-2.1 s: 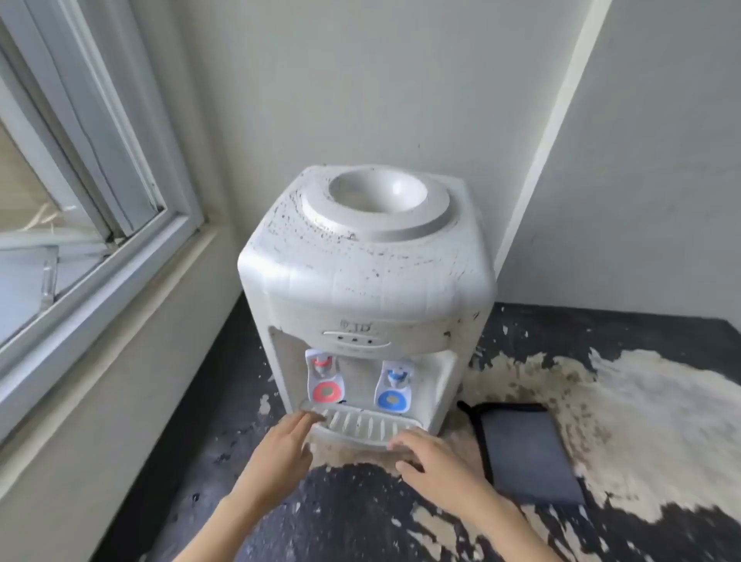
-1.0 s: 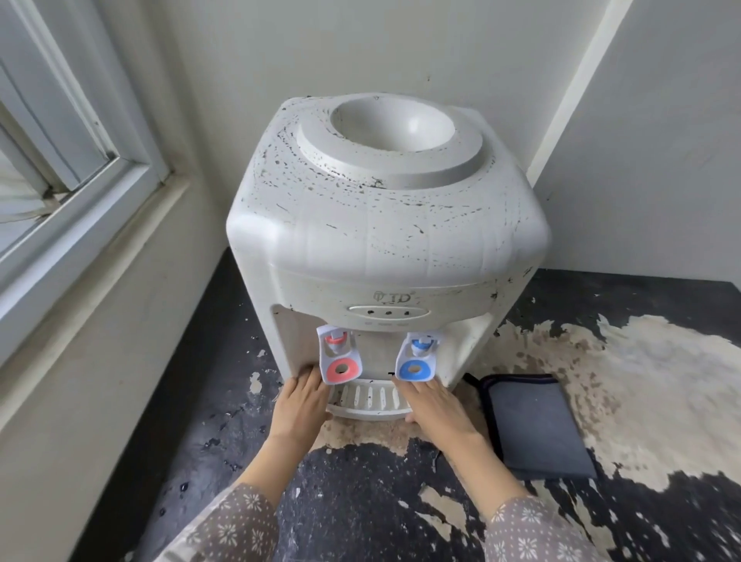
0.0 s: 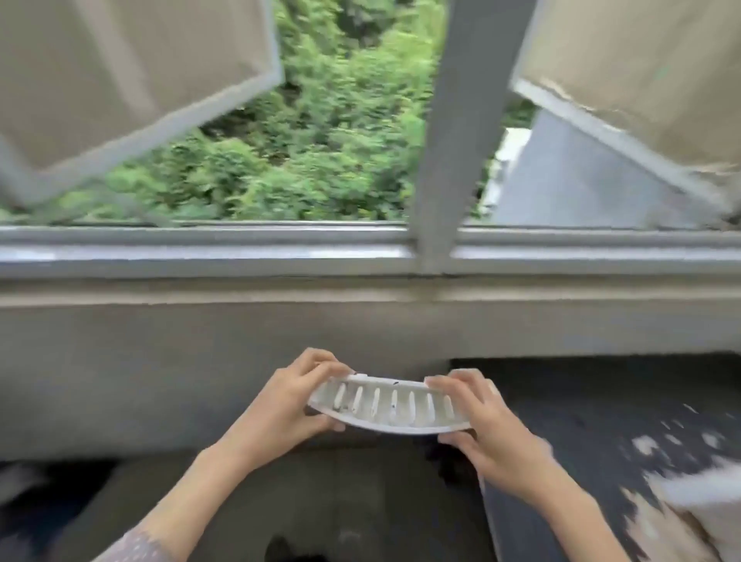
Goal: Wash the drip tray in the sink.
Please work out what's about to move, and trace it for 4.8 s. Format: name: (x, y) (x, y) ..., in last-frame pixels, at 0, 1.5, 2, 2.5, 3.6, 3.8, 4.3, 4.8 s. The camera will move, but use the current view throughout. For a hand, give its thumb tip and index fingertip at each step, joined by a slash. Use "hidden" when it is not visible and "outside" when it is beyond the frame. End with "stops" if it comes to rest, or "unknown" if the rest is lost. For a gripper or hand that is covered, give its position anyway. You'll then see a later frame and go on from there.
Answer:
white plastic drip tray: (390, 406) outside outside outside outside outside outside outside
left hand: (338, 427)/(347, 375) outside outside outside outside outside outside outside
right hand: (429, 432)/(412, 382) outside outside outside outside outside outside outside

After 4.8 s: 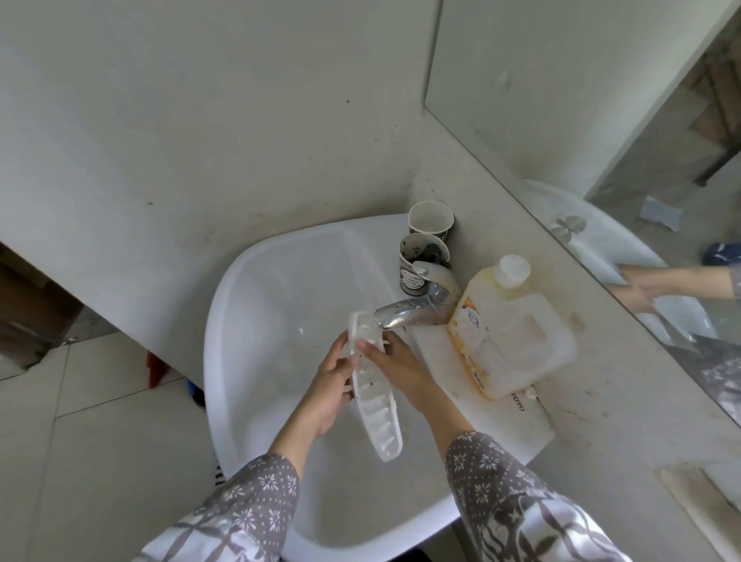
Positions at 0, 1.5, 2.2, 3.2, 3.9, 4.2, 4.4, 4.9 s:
white plastic drip tray: (374, 388) (376, 373) (341, 332) (369, 347) (385, 378) (367, 377) (362, 359) (362, 352)
left hand: (356, 351)/(353, 328) (356, 331)/(359, 342) (312, 313)/(322, 319) (372, 358)/(375, 354) (362, 325)/(371, 341) (347, 341)/(355, 340) (338, 335)/(343, 321) (349, 335)/(361, 336)
right hand: (357, 341)/(362, 338) (377, 336)/(374, 342) (351, 349)/(358, 342) (394, 352)/(386, 360) (401, 382)/(398, 409) (383, 389)/(370, 387) (378, 368)/(368, 366) (380, 347)/(369, 352)

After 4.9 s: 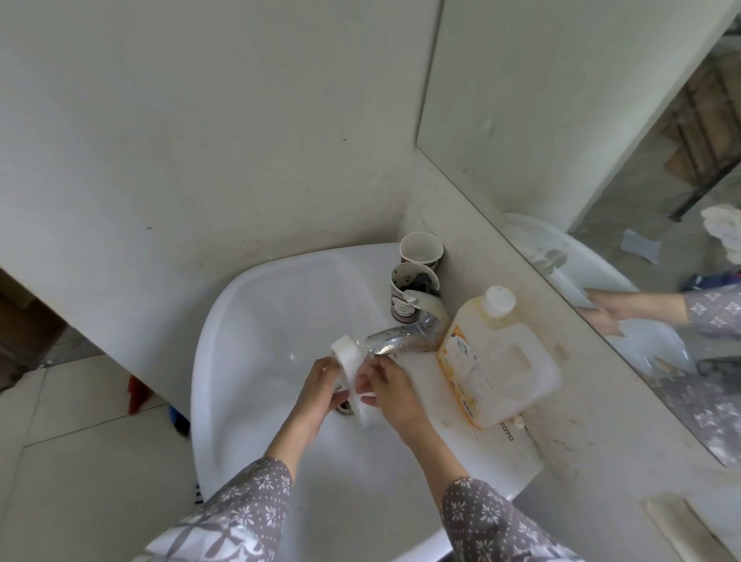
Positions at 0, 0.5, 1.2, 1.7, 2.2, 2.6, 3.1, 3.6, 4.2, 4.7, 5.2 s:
white plastic drip tray: (353, 378) (372, 390) (366, 408) (368, 428) (346, 388) (353, 351) (372, 390) (365, 387) (374, 410) (353, 378) (284, 411)
left hand: (340, 360)/(352, 362) (363, 343)/(361, 348) (349, 355)/(356, 343) (372, 352)/(386, 345) (317, 330)/(324, 318) (343, 350)/(353, 357) (364, 378)/(379, 384) (341, 353)/(368, 360) (363, 383)/(366, 378) (336, 368)/(336, 360) (276, 429)/(268, 407)
right hand: (371, 373)/(360, 378) (389, 373)/(374, 373) (362, 415)/(377, 378) (362, 420)/(390, 401) (359, 393)/(356, 383) (364, 357)/(355, 356) (372, 390)/(376, 371) (384, 391)/(379, 372) (393, 423)/(386, 404) (424, 375)/(407, 361) (378, 405)/(363, 401)

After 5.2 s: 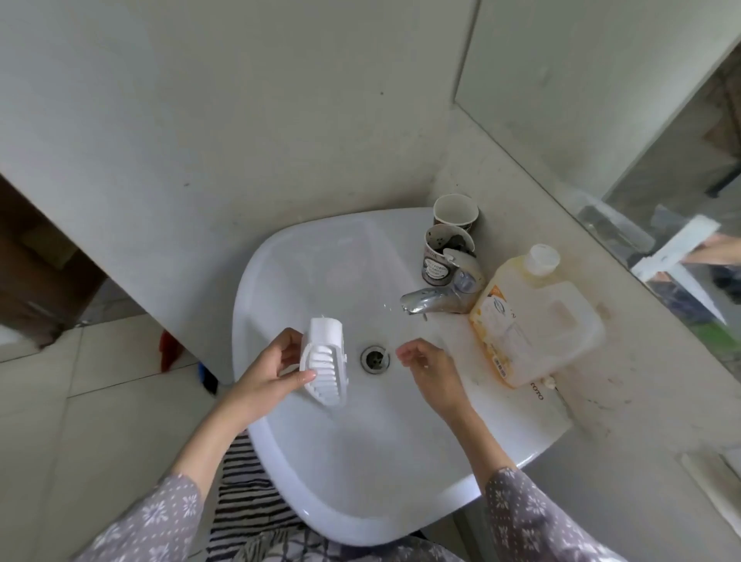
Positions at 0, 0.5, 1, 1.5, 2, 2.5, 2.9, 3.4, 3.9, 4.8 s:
white plastic drip tray: (325, 362) (345, 355) (390, 374) (375, 379) (366, 401) (373, 440) (382, 435) (376, 489) (386, 485) (381, 474)
chrome faucet lever: (462, 262) (462, 262) (456, 266) (451, 271) (458, 283) stops
left hand: (320, 377)/(310, 357) (331, 349)/(322, 347) (375, 355)/(366, 347) (362, 357)/(359, 346) (350, 381)/(357, 348) (359, 439)/(358, 408) (358, 442)/(368, 425) (371, 503)/(364, 433) (405, 504)/(381, 445) (396, 462)/(373, 411)
right hand: (409, 362)/(396, 357) (389, 327)/(387, 328) (443, 272)/(419, 259) (443, 263)/(430, 259) (425, 298)/(411, 295) (392, 356)/(370, 360) (403, 447)/(407, 432) (433, 469)/(446, 478) (415, 490)/(418, 453) (404, 501)/(400, 465)

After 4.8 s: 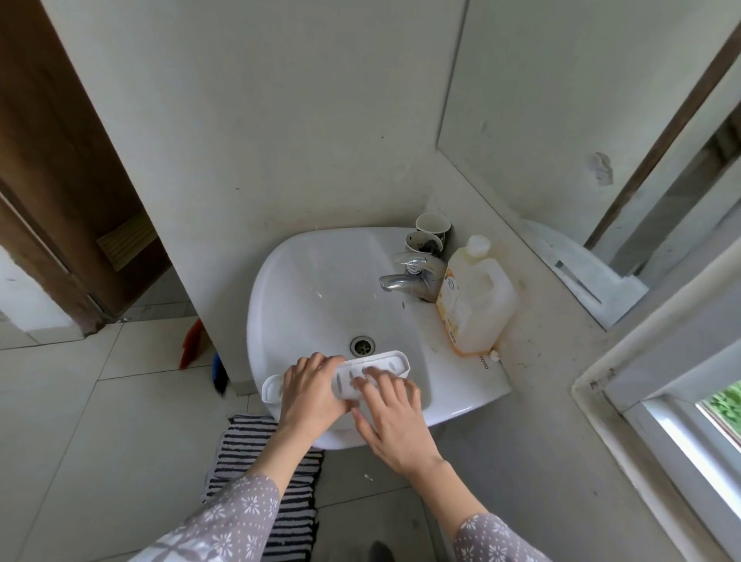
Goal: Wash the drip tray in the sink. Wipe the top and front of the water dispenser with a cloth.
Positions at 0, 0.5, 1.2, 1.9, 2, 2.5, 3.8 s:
white plastic drip tray: (339, 377) (359, 339) outside hidden hidden hidden hidden
left hand: (357, 391)/(346, 352) (380, 368)/(346, 336) outside outside unknown
right hand: (356, 410)/(359, 387) (417, 416)/(432, 374) outside unknown

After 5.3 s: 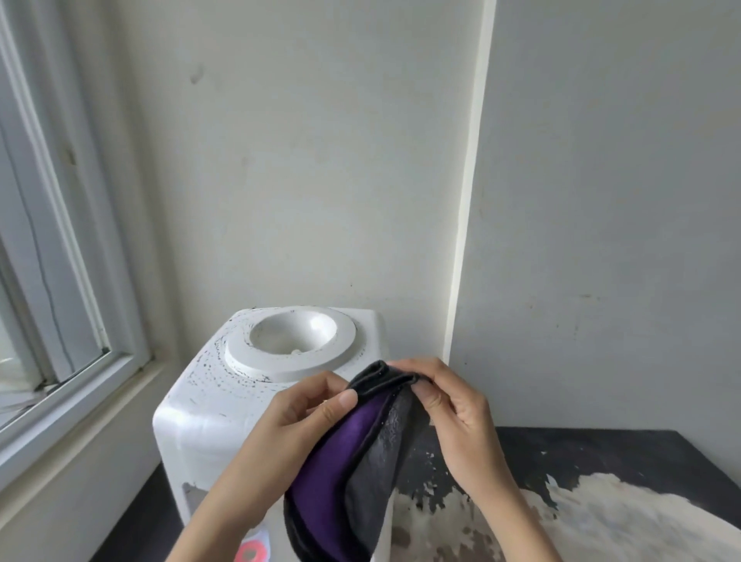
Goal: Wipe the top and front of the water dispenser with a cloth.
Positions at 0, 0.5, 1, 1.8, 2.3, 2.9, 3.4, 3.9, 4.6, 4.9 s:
gray and purple cloth: (345, 467) (443, 507) (468, 495) (442, 338) (358, 320) (363, 338) (332, 418) (301, 458) (189, 436) (183, 412)
left hand: (360, 399)/(358, 424) (434, 407)/(435, 431) (462, 395)/(467, 414) (333, 317)/(346, 320) (311, 351)/(310, 341) (311, 351)/(315, 337) (293, 323)/(308, 336) (374, 440)/(358, 393) (232, 395)/(234, 359) (230, 371)/(230, 334)
right hand: (406, 379)/(388, 370) (410, 446)/(422, 393) (445, 423)/(469, 408) (430, 257)/(420, 263) (331, 300)/(335, 305) (361, 367)/(352, 341) (235, 477)/(280, 418) (374, 322)/(353, 319) (328, 342)/(312, 345) (317, 344)/(304, 348)

